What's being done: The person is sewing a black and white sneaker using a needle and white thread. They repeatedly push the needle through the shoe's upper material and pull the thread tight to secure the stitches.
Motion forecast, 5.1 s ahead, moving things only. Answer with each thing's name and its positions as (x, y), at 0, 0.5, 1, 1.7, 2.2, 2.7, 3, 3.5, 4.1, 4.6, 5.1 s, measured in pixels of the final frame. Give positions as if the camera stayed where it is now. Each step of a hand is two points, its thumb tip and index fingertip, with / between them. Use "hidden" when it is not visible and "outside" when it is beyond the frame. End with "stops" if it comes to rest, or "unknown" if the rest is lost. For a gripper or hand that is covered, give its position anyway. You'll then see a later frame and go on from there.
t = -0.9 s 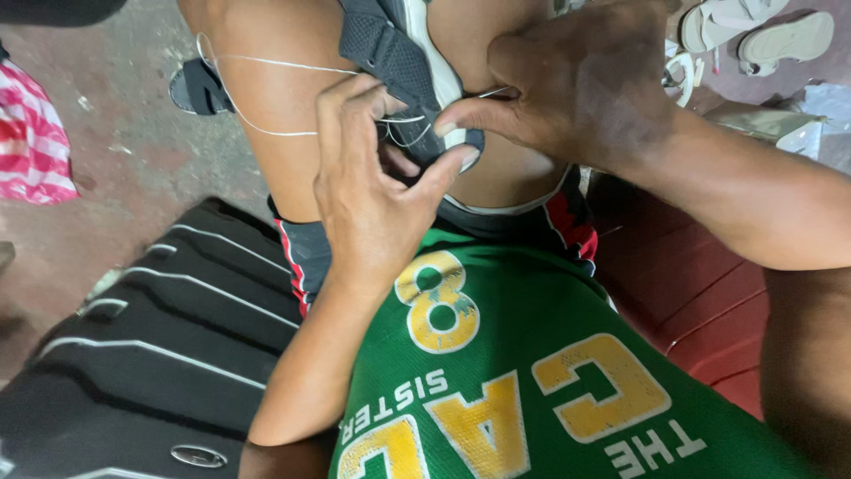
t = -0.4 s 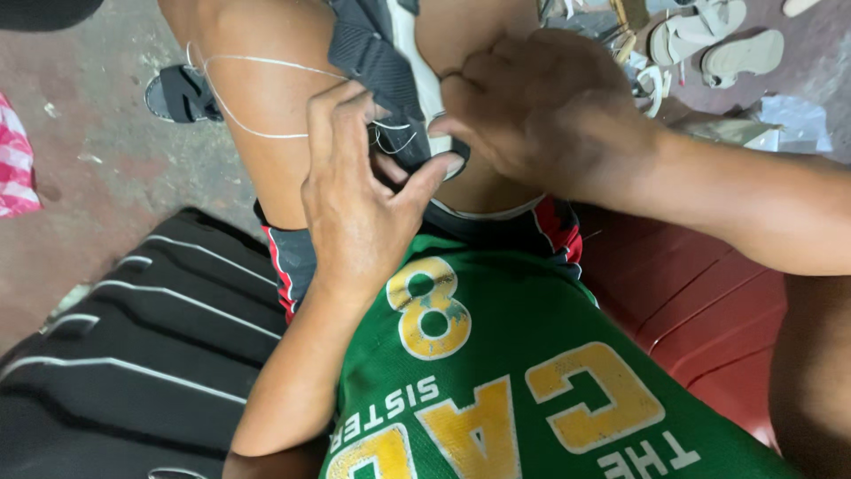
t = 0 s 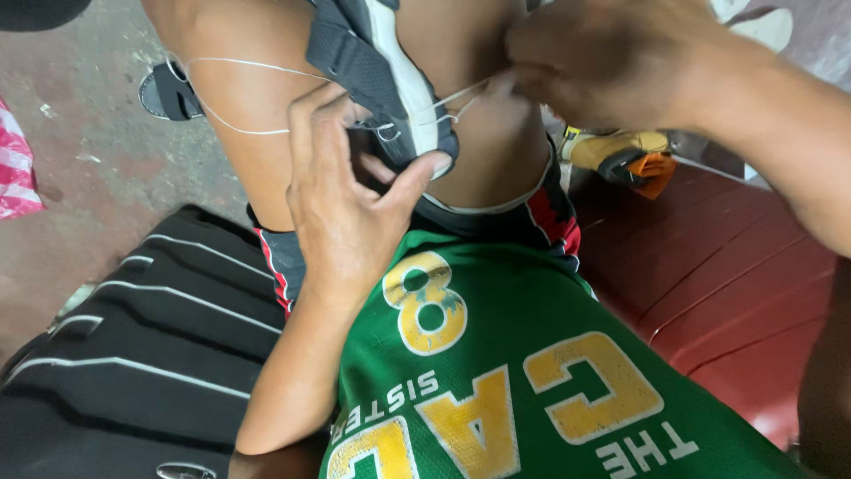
black and white shoe: (386, 77) (388, 63) (410, 53) (388, 54) (382, 65) (373, 67) (393, 67) (394, 81) stops
white thread: (259, 64) (269, 67) (292, 61) (279, 60) (254, 78) (249, 69) (260, 51) (262, 68) (241, 76) (250, 64) (258, 70)
stitching awl needle with handle: (485, 82) (469, 117) (465, 116) hidden hidden hidden hidden (464, 137) (468, 121) (460, 122) (439, 108)
left hand: (440, 158)/(364, 114) (452, 149)/(436, 109) (454, 127)/(455, 109) (430, 161)/(409, 67) (470, 182)/(391, 45) (454, 175)/(356, 59) (438, 178)/(377, 66) (391, 148)/(354, 186) (380, 158)/(347, 209) (304, 165)/(291, 158) (374, 151)/(362, 175)
right hand: (497, 92)/(525, 75) (480, 129)/(513, 108) (473, 118)/(501, 87) (518, 163)/(526, 153) (580, 34)/(590, 20) (621, 65)/(585, 47) (494, 135)/(479, 81) (411, 181)/(416, 95) (429, 168)/(429, 90) (423, 175)/(426, 60) (426, 202)/(437, 75)

